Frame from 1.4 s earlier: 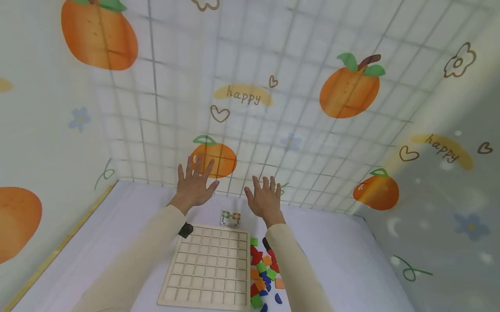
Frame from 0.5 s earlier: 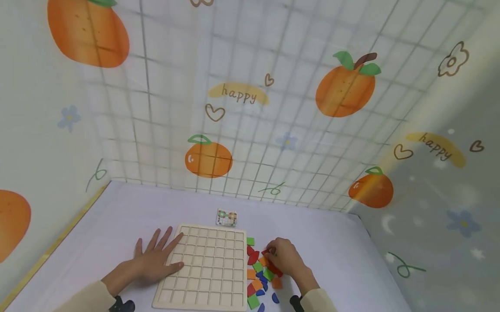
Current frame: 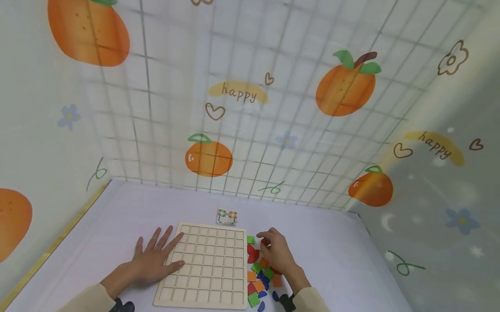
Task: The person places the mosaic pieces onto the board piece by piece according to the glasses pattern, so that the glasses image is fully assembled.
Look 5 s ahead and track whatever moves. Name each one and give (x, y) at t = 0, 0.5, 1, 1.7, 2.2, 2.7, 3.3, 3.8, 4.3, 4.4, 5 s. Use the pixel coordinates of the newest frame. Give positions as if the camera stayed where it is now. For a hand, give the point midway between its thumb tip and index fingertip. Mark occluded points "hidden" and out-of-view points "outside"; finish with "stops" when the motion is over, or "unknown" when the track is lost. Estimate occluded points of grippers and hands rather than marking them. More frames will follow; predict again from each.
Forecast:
red quarter-circle tile: (265, 242) (247, 237) (240, 242) stops
orange square tile: (264, 263) hidden hidden hidden hidden (267, 258) (235, 243) (230, 241) stops
right hand: (256, 240) (244, 237) (239, 240) (245, 240) (257, 254) (261, 257) (231, 243) (230, 242) (239, 239) (243, 238) (247, 251)

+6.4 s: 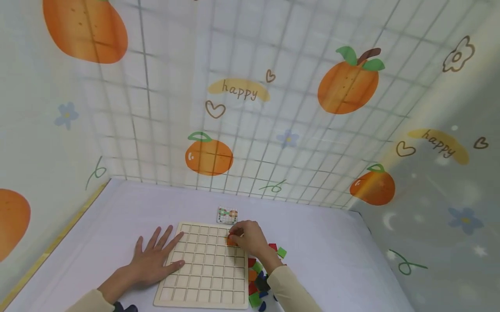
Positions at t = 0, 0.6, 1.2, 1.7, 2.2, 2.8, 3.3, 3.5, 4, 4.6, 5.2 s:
red quarter-circle tile: (232, 236) (221, 242) stops
orange square tile: (252, 275) (252, 275) (252, 275) (252, 275) (252, 275) (252, 275) (252, 275) (253, 274) (255, 275) (253, 264) (223, 254)
right hand: (228, 235) (218, 241) (221, 240) (242, 244) (248, 272) (251, 288) (251, 278) (252, 279) (249, 278) (248, 266) (222, 254)

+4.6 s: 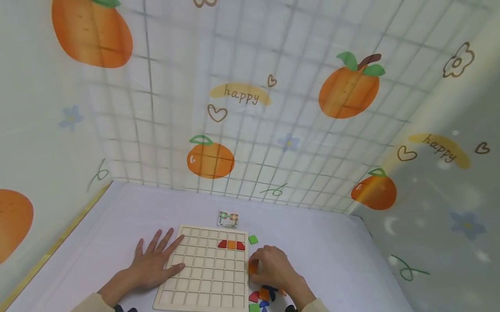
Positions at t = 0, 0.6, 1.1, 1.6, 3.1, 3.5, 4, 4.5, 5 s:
orange square tile: (253, 268) (223, 257) (221, 253) stops
red quarter-circle tile: hidden hidden hidden hidden (230, 260) (222, 259) stops
right hand: (248, 269) (222, 257) (221, 255) (235, 258) (227, 263) (219, 260) (219, 265) (236, 270) (263, 293)

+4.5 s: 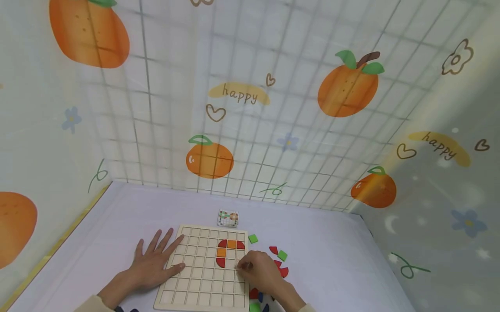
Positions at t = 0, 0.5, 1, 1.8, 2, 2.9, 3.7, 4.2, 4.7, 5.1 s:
orange square tile: hidden (271, 290) (251, 274) (230, 262) stops
red quarter-circle tile: (274, 250) (274, 250) (274, 250) (274, 250) (274, 250) (274, 251) (276, 266) (275, 254) (258, 250) (243, 264)
right hand: (236, 270) (263, 293) (248, 275) (226, 264) (226, 264) (268, 251) (271, 268) (268, 256) (251, 250) (241, 260)

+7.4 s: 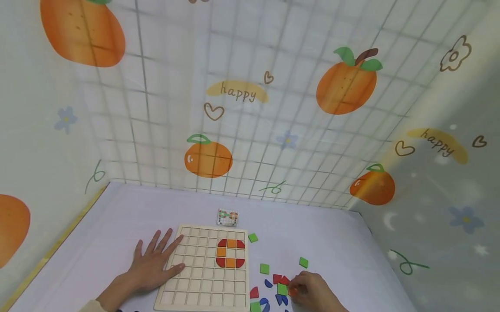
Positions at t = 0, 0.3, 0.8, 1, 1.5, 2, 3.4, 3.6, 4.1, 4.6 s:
pale orange square tile: (293, 290) (287, 274) (245, 256) (240, 253) stops
blue semicircle tile: (268, 283) (268, 283) (268, 283) (268, 283) (268, 283) (268, 283) (266, 268) (260, 267) (243, 273) (240, 274)
right hand: (286, 293) (280, 276) (241, 256) (237, 256) (240, 257) (257, 274) (260, 269) (254, 270) (239, 269) (234, 276)

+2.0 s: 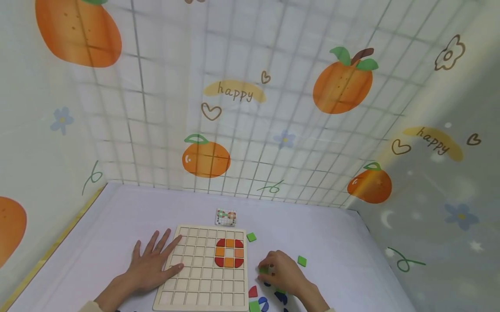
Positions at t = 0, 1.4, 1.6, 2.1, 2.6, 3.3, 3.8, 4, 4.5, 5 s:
blue semicircle tile: (266, 283) (264, 267) (259, 266) (241, 272) (238, 273) stops
right hand: (255, 273) (259, 268) (253, 269) (238, 268) (233, 275) (232, 276) (232, 278) (232, 276) (247, 275) (270, 305)

